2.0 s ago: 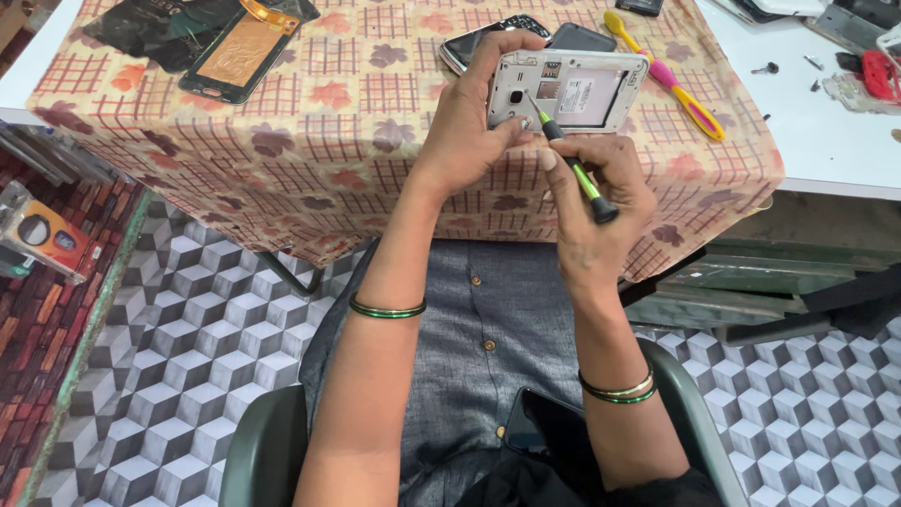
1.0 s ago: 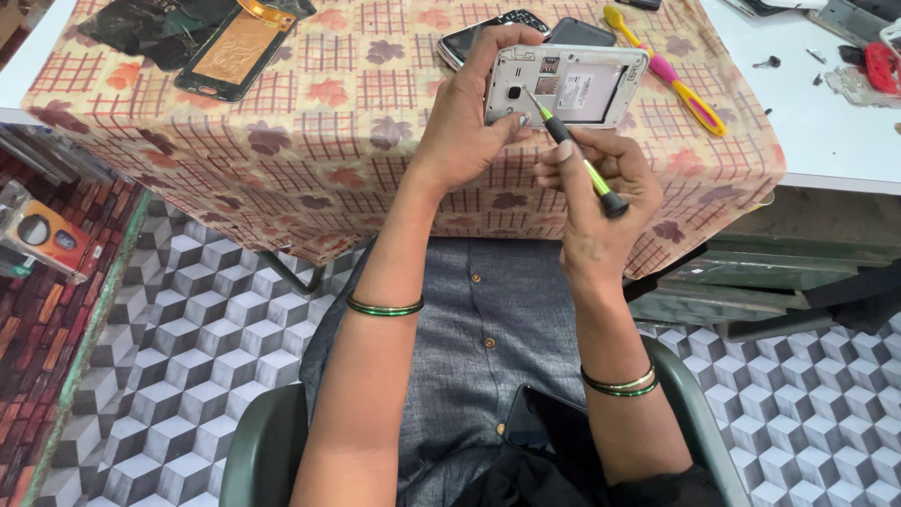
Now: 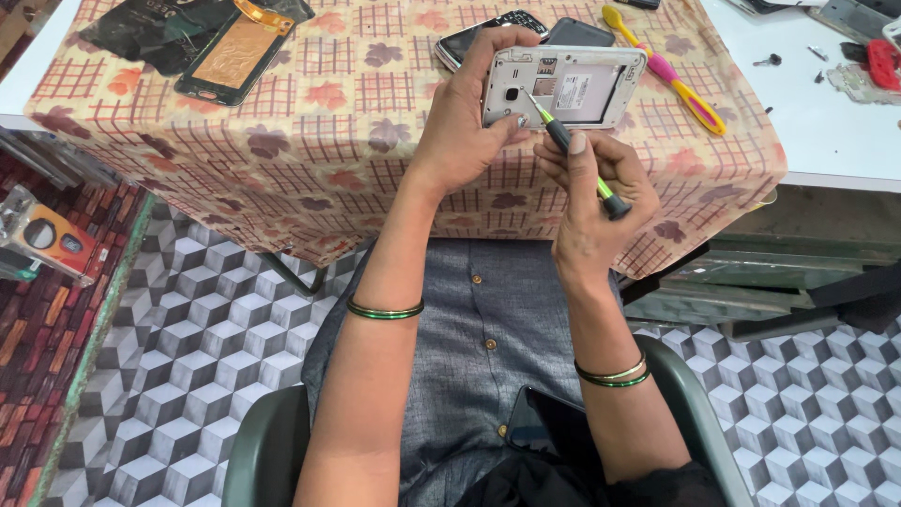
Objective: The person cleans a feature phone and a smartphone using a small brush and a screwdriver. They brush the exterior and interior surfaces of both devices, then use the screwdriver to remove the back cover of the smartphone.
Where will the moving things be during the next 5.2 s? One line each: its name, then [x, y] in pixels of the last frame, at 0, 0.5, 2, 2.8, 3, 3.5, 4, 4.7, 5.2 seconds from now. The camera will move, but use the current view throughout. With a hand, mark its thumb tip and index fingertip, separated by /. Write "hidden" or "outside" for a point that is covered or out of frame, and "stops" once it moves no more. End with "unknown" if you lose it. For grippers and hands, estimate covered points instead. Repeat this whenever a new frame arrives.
right hand: [583, 141]/[577, 137] [573, 137]/[571, 139] [555, 139]/[563, 127] [566, 134]/[564, 123] [574, 135]/[573, 129] [571, 136]/[569, 130] [569, 135]/[567, 130] [548, 143]/[552, 125] [561, 128]/[566, 126]

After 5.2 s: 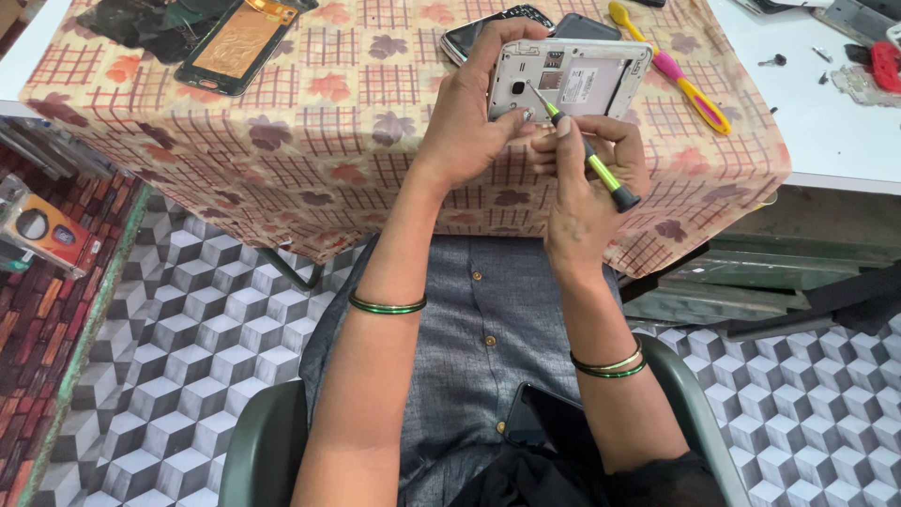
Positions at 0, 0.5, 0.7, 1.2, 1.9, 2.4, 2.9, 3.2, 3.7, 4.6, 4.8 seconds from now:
white smartphone with open back: [569, 82] [569, 81] [569, 82] [571, 81] [568, 82] [570, 78] [571, 91] [571, 105] [560, 108] stops
green and black screwdriver: [588, 152] [591, 150] [589, 150] [592, 150] [584, 153] [606, 138] [659, 29] [643, 25] [594, 36] [569, 44] [568, 45]
left hand: [525, 114]/[541, 36] [523, 115]/[539, 38] [527, 115]/[542, 37] [526, 114]/[542, 35] [527, 113]/[541, 36] [526, 112]/[538, 30] [543, 125]/[520, 19] [535, 142]/[517, 67] [538, 142]/[513, 71] [518, 141]/[511, 82] [519, 142]/[511, 80]
right hand: [568, 124]/[572, 123] [578, 117]/[573, 125] [569, 123]/[570, 121] [575, 117]/[572, 119] [558, 125]/[562, 113] [579, 116]/[590, 103] [616, 35]/[606, 33] [607, 34]/[635, 10] [565, 54]/[590, 14] [551, 55]/[574, 25] [551, 54]/[575, 24]

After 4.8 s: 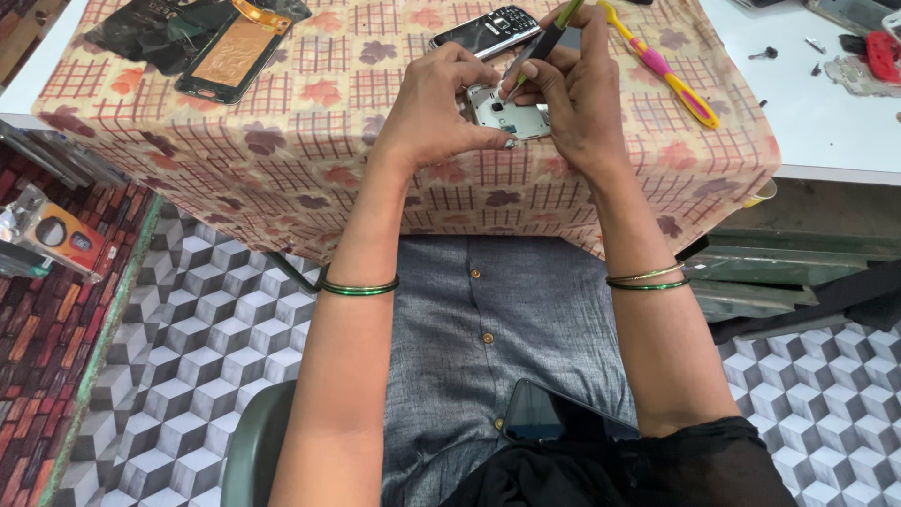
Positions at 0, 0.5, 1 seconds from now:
green and black screwdriver: [545, 45] [532, 45] [523, 45]
left hand: [503, 141]/[494, 81] [497, 71]/[497, 48] [528, 36]/[545, 5]
right hand: [529, 54]/[551, 24] [521, 68]/[536, 21] [523, 65]/[522, 47]

